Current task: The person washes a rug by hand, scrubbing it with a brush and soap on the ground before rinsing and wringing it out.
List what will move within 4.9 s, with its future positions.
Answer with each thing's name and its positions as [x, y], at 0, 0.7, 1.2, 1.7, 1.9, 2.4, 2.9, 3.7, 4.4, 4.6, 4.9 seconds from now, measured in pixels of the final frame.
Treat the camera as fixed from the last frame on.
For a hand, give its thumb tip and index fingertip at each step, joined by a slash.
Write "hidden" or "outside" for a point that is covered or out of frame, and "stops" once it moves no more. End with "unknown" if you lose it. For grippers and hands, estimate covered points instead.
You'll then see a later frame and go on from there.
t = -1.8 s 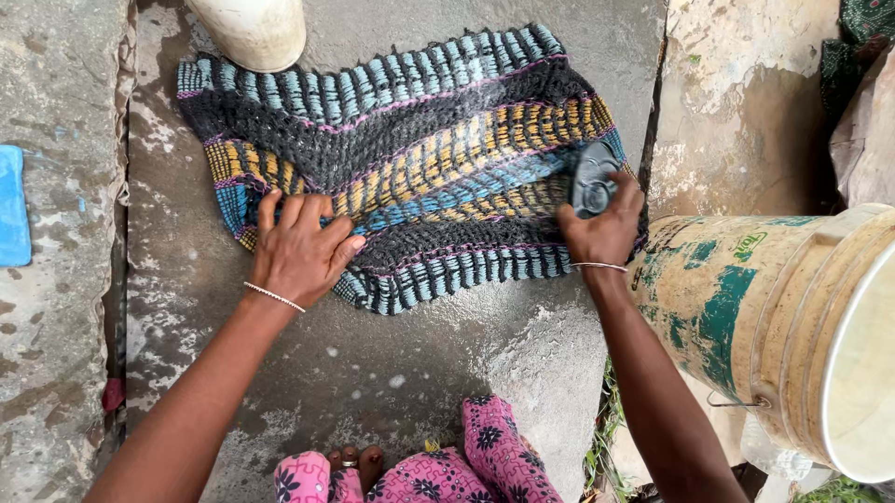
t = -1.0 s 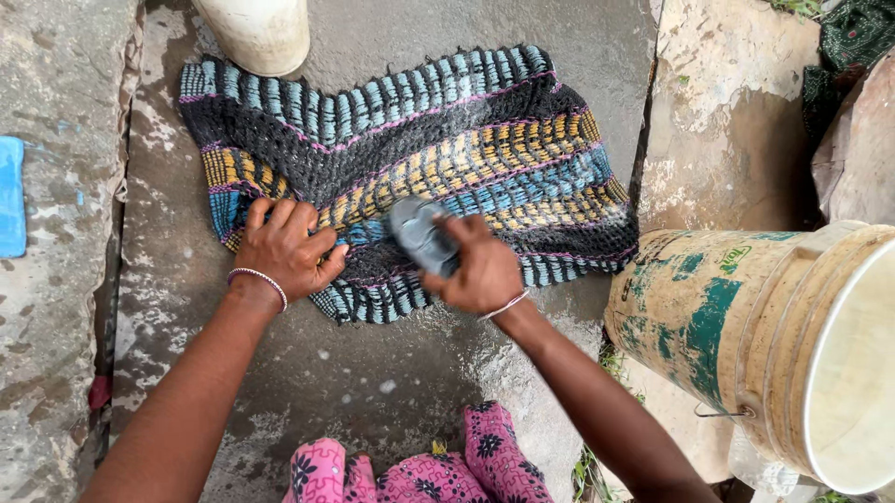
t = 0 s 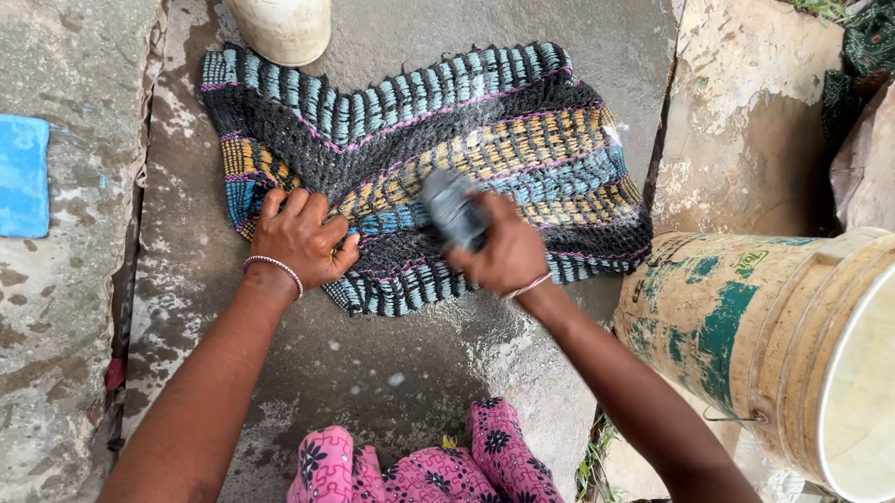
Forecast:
striped woven rug: [420, 179] [418, 183] [432, 209] [432, 208] [432, 207] [435, 207] [433, 206] [431, 209] [431, 209] [423, 203] [435, 203]
gray oval scrub brush: [456, 210] [567, 42] [666, 112] [555, 159] [621, 136] [639, 146] [534, 161] [618, 138] [537, 160] [443, 213] [596, 142]
left hand: [351, 237]/[329, 235] [353, 230]/[329, 212] [355, 234]/[329, 225] stops
right hand: [460, 249]/[479, 199] [547, 88]/[580, 55] [647, 133]/[674, 124] [533, 186]/[563, 138] [589, 155]/[634, 114] [607, 168]/[646, 129] [521, 197]/[548, 146] [586, 165]/[641, 108] [521, 205]/[553, 138] [445, 263]/[462, 200] [568, 183]/[614, 135]

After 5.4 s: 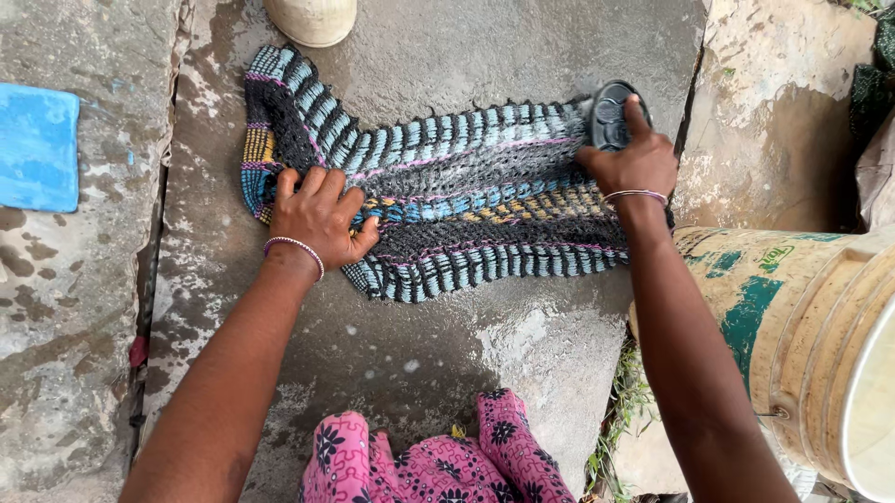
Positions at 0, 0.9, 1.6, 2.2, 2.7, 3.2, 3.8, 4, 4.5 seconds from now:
striped woven rug: [454, 193] [450, 195] [473, 197] [488, 141] [481, 152] [476, 149] [466, 147] [469, 148] [475, 160]
gray oval scrub brush: [617, 117] [483, 166] [623, 98] [750, 99] [433, 183] [429, 190] [632, 130] [634, 131] [642, 132]
left hand: [371, 217]/[349, 204] [371, 217]/[345, 210] [381, 221]/[348, 191] [387, 209]/[387, 192] [398, 226]/[389, 149] [396, 219]/[388, 143] [416, 214]/[374, 188] [421, 166]/[418, 128] [434, 252]/[434, 230]
right hand: [588, 154]/[632, 97] [483, 212]/[490, 138] [596, 127]/[645, 99] [720, 131]/[770, 101] [432, 222]/[447, 149] [432, 234]/[441, 160] [600, 163]/[653, 115] [603, 161]/[656, 113] [614, 152]/[666, 124]

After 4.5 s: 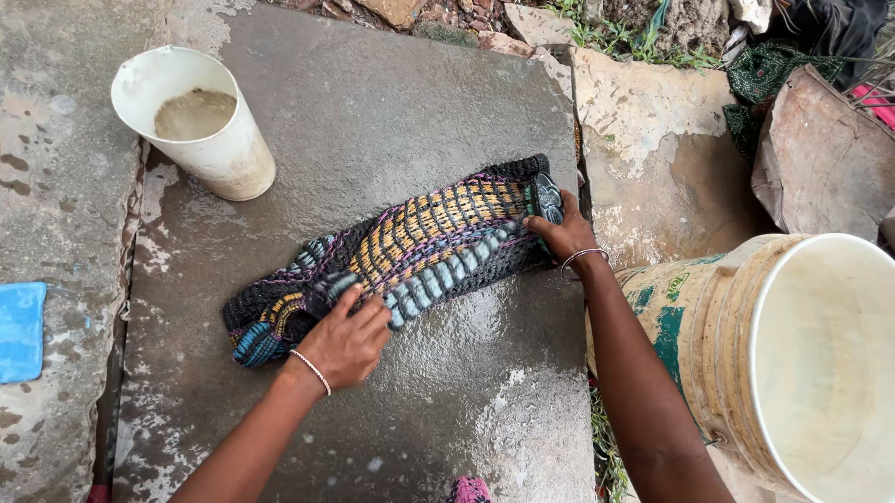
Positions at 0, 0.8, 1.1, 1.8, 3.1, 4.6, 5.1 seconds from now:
striped woven rug: [399, 258] [402, 265] [395, 257] [393, 261] [380, 249] stops
gray oval scrub brush: [545, 201] [569, 198] [407, 294] [545, 194] [511, 180] [483, 202] [461, 223]
left hand: [378, 346]/[375, 326] [351, 315]/[348, 308] [349, 314]/[352, 278] [348, 310]/[349, 267] [347, 318]/[349, 289] stops
right hand: [524, 223]/[566, 190] [546, 211]/[585, 177] [415, 321]/[416, 257] [530, 226]/[567, 189] [494, 208]/[517, 158] [477, 236]/[490, 192] [457, 261]/[462, 208]

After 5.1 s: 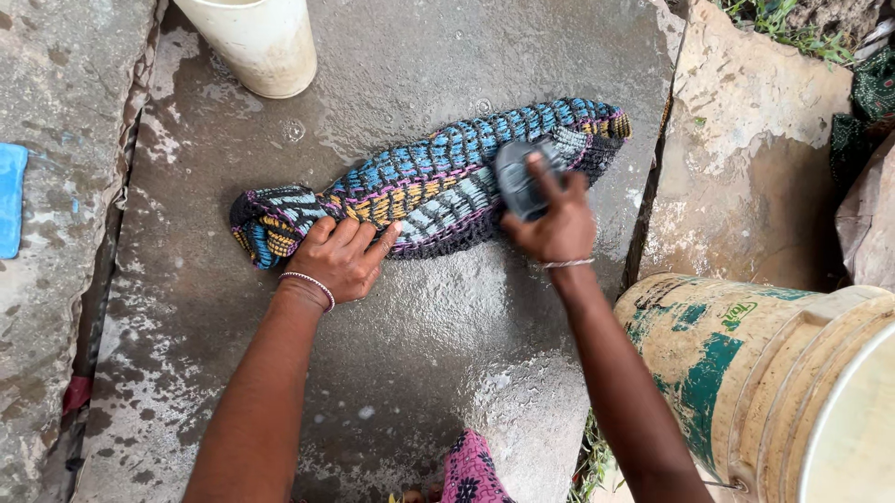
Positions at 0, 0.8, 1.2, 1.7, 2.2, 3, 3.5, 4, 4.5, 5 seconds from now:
striped woven rug: [427, 189] [430, 184] [434, 187] [433, 190] [434, 182] [403, 188] [423, 172] outside [472, 167] [470, 161]
gray oval scrub brush: [526, 180] [516, 182] [602, 135] [597, 141] [595, 150] [589, 233] [590, 232] [586, 233] [593, 233] [367, 210]
left hand: [375, 259]/[394, 225] [381, 257]/[397, 225] [383, 258]/[399, 225] [385, 257]/[399, 226] [381, 253]/[397, 220] [596, 107]/[595, 91] [622, 77]/[629, 18] outside [373, 202]/[352, 205] [351, 229]/[333, 226]
right hand: [510, 221]/[532, 163] [500, 226]/[524, 157] [580, 167]/[623, 117] [570, 177]/[605, 121] [569, 189]/[609, 137] [558, 249]/[627, 225] [557, 247]/[628, 224] [555, 249]/[620, 228] [560, 245]/[618, 220] [385, 258]/[387, 195]

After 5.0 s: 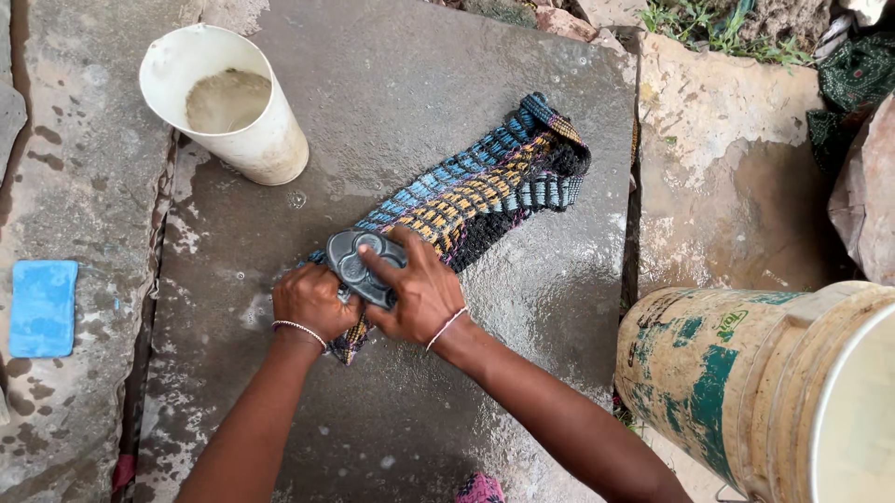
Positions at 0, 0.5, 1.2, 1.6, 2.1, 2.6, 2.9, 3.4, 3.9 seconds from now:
striped woven rug: [454, 207] [439, 202] [422, 224] [434, 207] [434, 201] [429, 216] [438, 215] [456, 208] [459, 214]
gray oval scrub brush: [366, 265] [393, 245] [458, 202] [391, 261] [416, 220] [538, 76] [579, 104] [392, 247] [448, 210]
left hand: [356, 284]/[339, 284] [354, 278]/[341, 281] [351, 282]/[338, 288] [355, 275]/[339, 277] [354, 278]/[341, 286] [350, 272]/[329, 237] [358, 272]/[338, 263] [379, 284]/[355, 277] [378, 282]/[362, 275]
right hand: [389, 306]/[383, 250] [398, 286]/[398, 234] [460, 243]/[467, 189] [407, 305]/[406, 246] [427, 265]/[436, 210] [535, 116]/[556, 73] [570, 125]/[588, 93] [404, 293]/[406, 231] [453, 253]/[467, 199]

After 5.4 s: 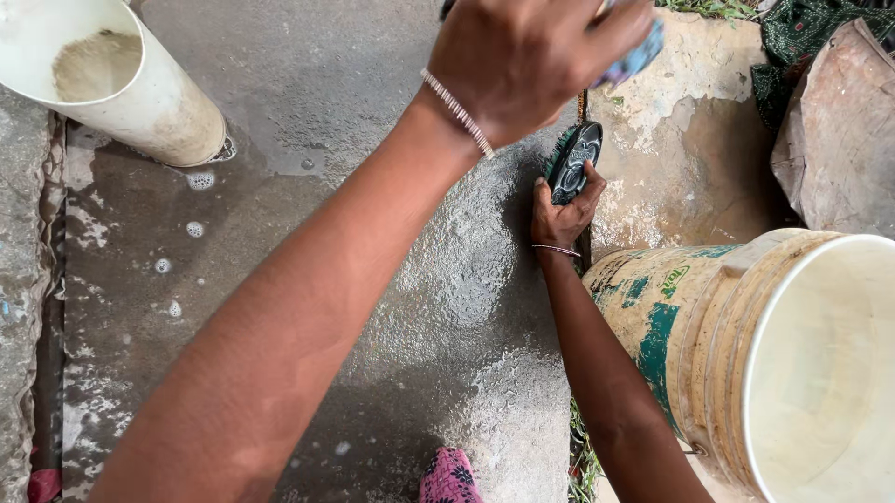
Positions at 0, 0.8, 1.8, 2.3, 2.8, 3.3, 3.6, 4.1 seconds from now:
striped woven rug: [632, 53] [360, 185] [360, 169] [357, 168] [363, 159] [361, 158] [354, 189] [346, 197]
gray oval scrub brush: [573, 162] [372, 233] [346, 212] [314, 215] [321, 205] [314, 221] [462, 71] [450, 77]
left hand: [582, 64]/[577, 63] [305, 319]/[284, 311] [308, 278]/[293, 268] stops
right hand: [541, 180]/[583, 164] [392, 263]/[392, 202] [374, 234]/[379, 176] [343, 236]/[344, 177] [347, 225]/[348, 163] [341, 246]/[339, 185] [443, 120]/[467, 73] [432, 122]/[454, 72]

